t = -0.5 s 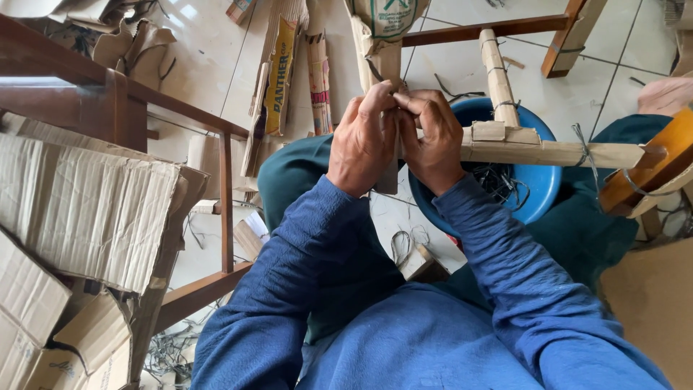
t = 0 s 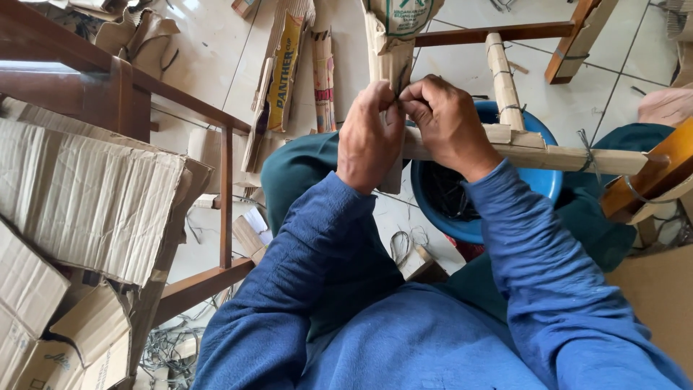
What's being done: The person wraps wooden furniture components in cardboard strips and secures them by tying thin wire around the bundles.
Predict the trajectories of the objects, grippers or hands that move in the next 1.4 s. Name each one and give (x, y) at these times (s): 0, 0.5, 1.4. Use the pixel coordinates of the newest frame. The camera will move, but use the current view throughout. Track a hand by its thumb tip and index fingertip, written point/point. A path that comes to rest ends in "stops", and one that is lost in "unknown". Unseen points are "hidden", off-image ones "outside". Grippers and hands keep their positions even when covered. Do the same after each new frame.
left hand: (394, 102)/(391, 92) (394, 109)/(397, 105) (380, 108)/(386, 111)
right hand: (401, 98)/(401, 99) (402, 100)/(401, 101) (414, 91)/(420, 86)

